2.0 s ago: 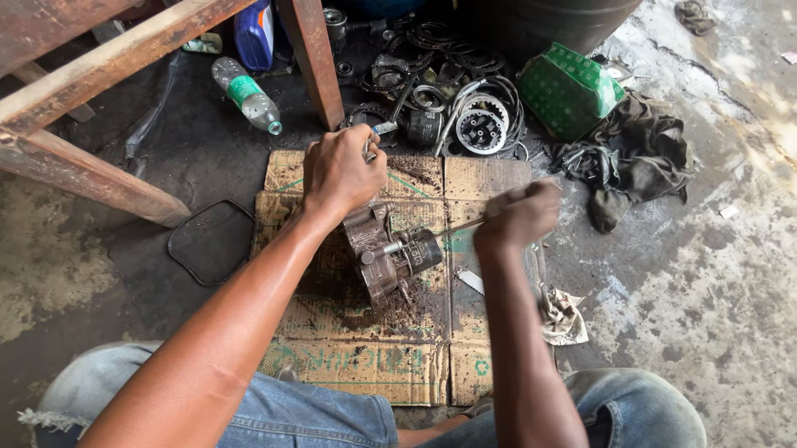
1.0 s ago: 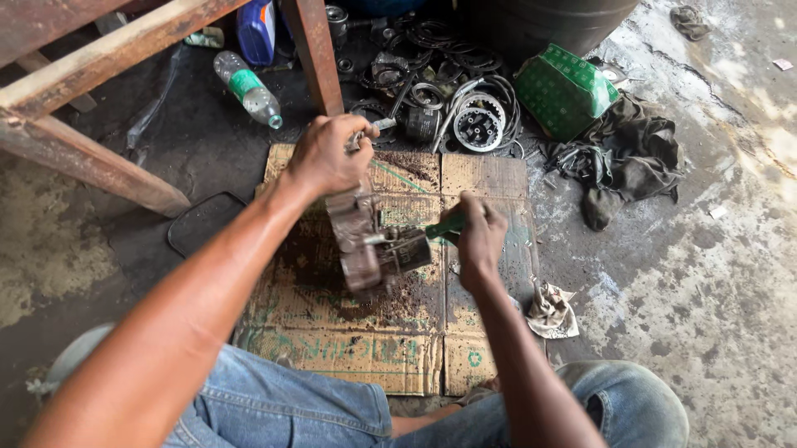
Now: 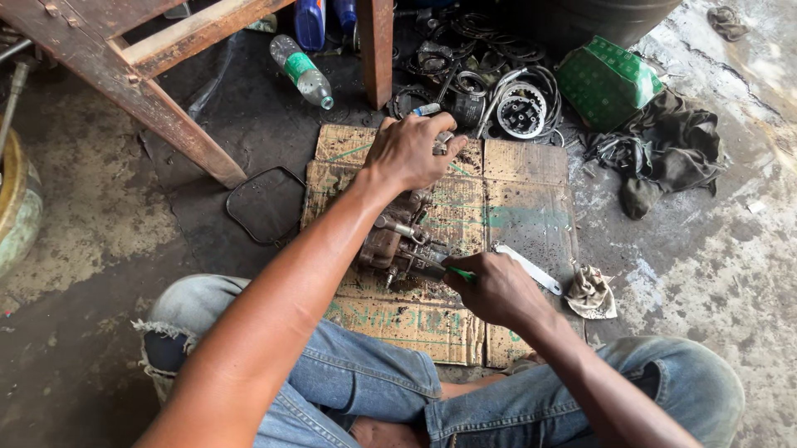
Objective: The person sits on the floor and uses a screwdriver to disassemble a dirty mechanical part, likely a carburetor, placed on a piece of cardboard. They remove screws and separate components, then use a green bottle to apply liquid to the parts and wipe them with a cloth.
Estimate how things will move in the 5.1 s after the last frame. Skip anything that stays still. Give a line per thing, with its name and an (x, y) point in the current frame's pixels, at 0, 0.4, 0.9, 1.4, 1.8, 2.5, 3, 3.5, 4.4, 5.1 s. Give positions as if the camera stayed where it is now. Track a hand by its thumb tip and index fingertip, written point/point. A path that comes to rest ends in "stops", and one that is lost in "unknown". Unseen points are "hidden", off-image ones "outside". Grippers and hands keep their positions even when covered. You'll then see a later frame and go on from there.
green-handled screwdriver: (453, 270) (434, 277) (449, 278) (465, 278) (478, 279) (464, 290) (439, 284) (453, 280) (445, 236) (442, 238)
left hand: (469, 139)/(455, 128) (459, 138)/(436, 139) (445, 128)/(423, 121) (437, 126)/(418, 124) (426, 116)/(397, 116) (411, 118)/(389, 128) (419, 115)/(387, 101) (424, 113)/(391, 109) (419, 114)/(398, 127) (417, 109)/(391, 110)
right hand: (448, 278)/(442, 270) (421, 275)/(420, 273) (432, 271)/(435, 291) (430, 277)/(434, 290) (470, 282)/(467, 269) (453, 290)/(449, 280) (440, 288)/(436, 277) (447, 284)/(443, 273) (449, 244)/(460, 267) (454, 249)/(458, 271)

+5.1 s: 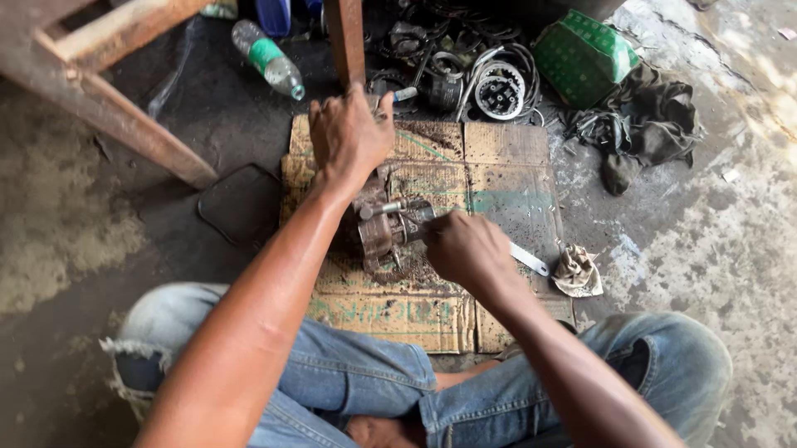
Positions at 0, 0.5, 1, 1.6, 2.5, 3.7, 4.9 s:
dirty metal engine cover with black oil filter: (377, 207) (373, 205) (371, 204) (365, 205) (367, 208) (358, 207) (370, 203)
green-handled screwdriver: (425, 228) (438, 243) (420, 230) (447, 237) (421, 223) (444, 219) (474, 153)
left hand: (391, 94)/(363, 96) (376, 94)/(356, 111) (375, 100)/(351, 106) (363, 95)/(341, 98) (370, 97)/(351, 100) (381, 107)/(365, 115) (365, 97)/(335, 101)
right hand: (438, 239)/(444, 260) (435, 245)/(428, 244) (433, 232)/(430, 244) (429, 235)/(422, 239) (421, 229)/(440, 254) (429, 225)/(419, 216) (514, 106)/(501, 132)

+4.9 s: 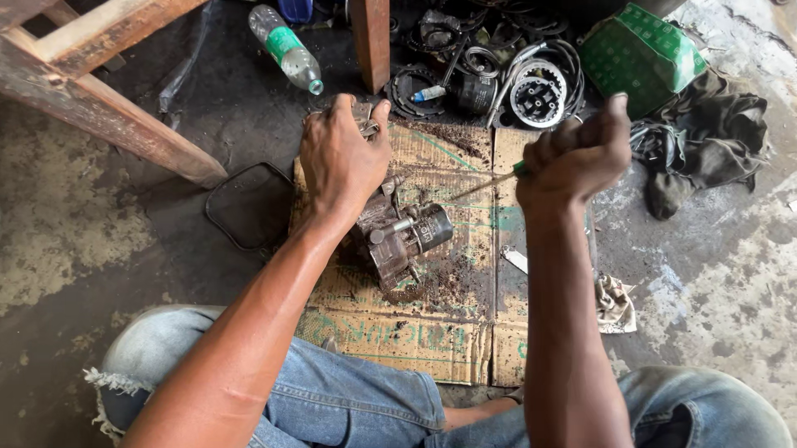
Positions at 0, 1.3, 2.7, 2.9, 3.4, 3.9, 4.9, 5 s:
dirty metal engine cover with black oil filter: (385, 221) (381, 223) (373, 223) (367, 226) (370, 223) stops
green-handled screwdriver: (508, 175) (461, 209) (482, 197) (432, 227) (495, 198) (481, 182) (477, 174) (446, 191)
left hand: (385, 103)/(352, 104) (389, 105)/(353, 109) (380, 103)/(347, 103) (386, 106)/(351, 105) (386, 106)/(353, 98) (390, 112)/(367, 119) (395, 113)/(369, 118) (395, 115)/(373, 121)
right hand: (562, 123)/(543, 154) (516, 149)/(511, 186) (535, 137)/(526, 172) (511, 154)/(506, 193) (577, 151)/(557, 184) (563, 134)/(533, 141) (541, 127)/(516, 136) (526, 114)/(499, 129)

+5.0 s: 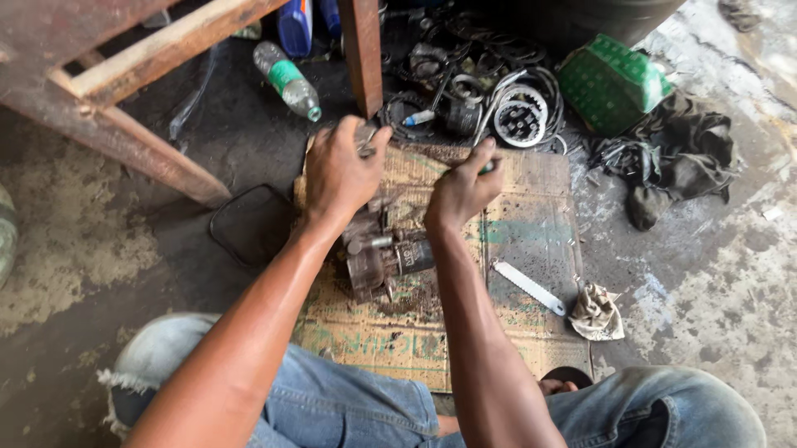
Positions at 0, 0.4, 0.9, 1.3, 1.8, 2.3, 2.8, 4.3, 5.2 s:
dirty metal engine cover with black oil filter: (370, 235) (363, 235) (402, 235) (374, 198) (417, 242) stops
green-handled screwdriver: (435, 203) (422, 205) (561, 214) (551, 225) (546, 227) (444, 227) hidden (394, 278) hidden
left hand: (386, 135)/(367, 141) (376, 141)/(361, 136) (440, 203)/(460, 179) (342, 107)/(344, 109) (357, 250)/(329, 248) (402, 272)/(385, 201) (405, 268)/(383, 194) (391, 259)/(361, 207) (410, 271)/(359, 204)
right hand: (504, 131)/(481, 145) (483, 139)/(467, 161) (628, 141)/(611, 169) (607, 149)/(593, 176) (590, 142)/(580, 167) (464, 185)/(467, 218) (460, 186)/(464, 209) (379, 265)/(389, 275) (419, 243)/(427, 271)

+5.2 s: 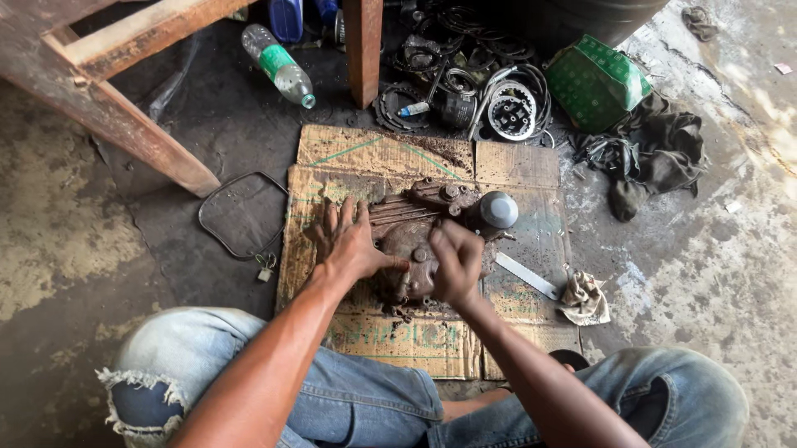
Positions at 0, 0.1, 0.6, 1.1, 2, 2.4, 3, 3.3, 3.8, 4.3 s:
green-handled screwdriver: hidden hidden hidden hidden hidden (437, 182) (427, 193) (421, 199) (431, 196) (459, 226)
left hand: (414, 270)/(359, 204) (415, 268)/(356, 202) (409, 269)/(359, 205) (384, 244)/(370, 218) (410, 258)/(381, 203) (395, 256)/(375, 218) (391, 240)/(377, 208) (391, 240)/(387, 249) (396, 243)/(395, 237) (420, 252)/(376, 194)
right hand: (436, 241)/(441, 267) (441, 241)/(444, 267) (404, 249)/(413, 264) (374, 233)/(372, 245) (365, 189)/(384, 210) (371, 196)/(382, 211) (361, 238)/(362, 244) (361, 225)/(359, 226) (367, 224)/(376, 236) (488, 196)/(502, 176)

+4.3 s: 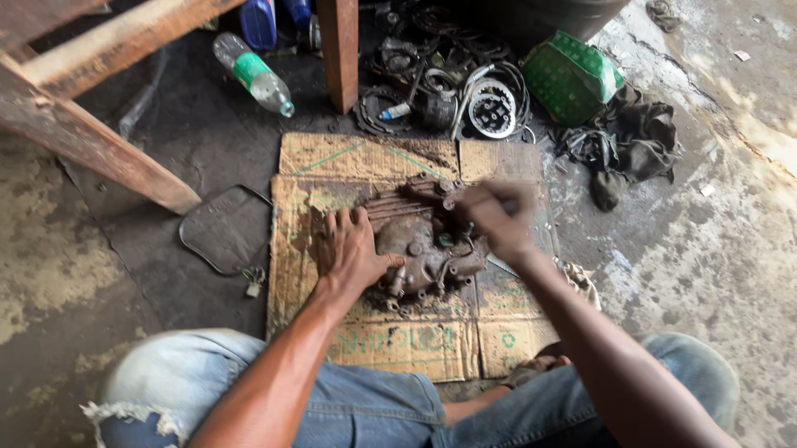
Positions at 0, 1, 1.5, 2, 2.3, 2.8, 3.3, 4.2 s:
dirty metal engine cover with black oil filter: (408, 244) (392, 219) (375, 224) (347, 228) (333, 220) (334, 212) stops
green-handled screwdriver: (444, 227) (491, 272) (491, 272) (491, 272) (473, 227) (437, 210) stops
flat hacksaw blade piece: (508, 268) (508, 268) (520, 284) (521, 285) (512, 257) (410, 286) (406, 289) (399, 289)
left hand: (406, 254)/(358, 198) (392, 241)/(353, 204) (445, 243)/(420, 228) (402, 236)/(372, 189) (390, 223)/(383, 188) (390, 219)/(381, 198) (393, 221)/(385, 205) (396, 218)/(391, 198)
right hand: (471, 196)/(484, 176) (522, 268)/(526, 269) (528, 270)/(532, 277) (516, 277)/(526, 284) (512, 248)/(502, 231) (420, 294)/(408, 275) (427, 302)/(405, 270) (403, 299)/(412, 292)

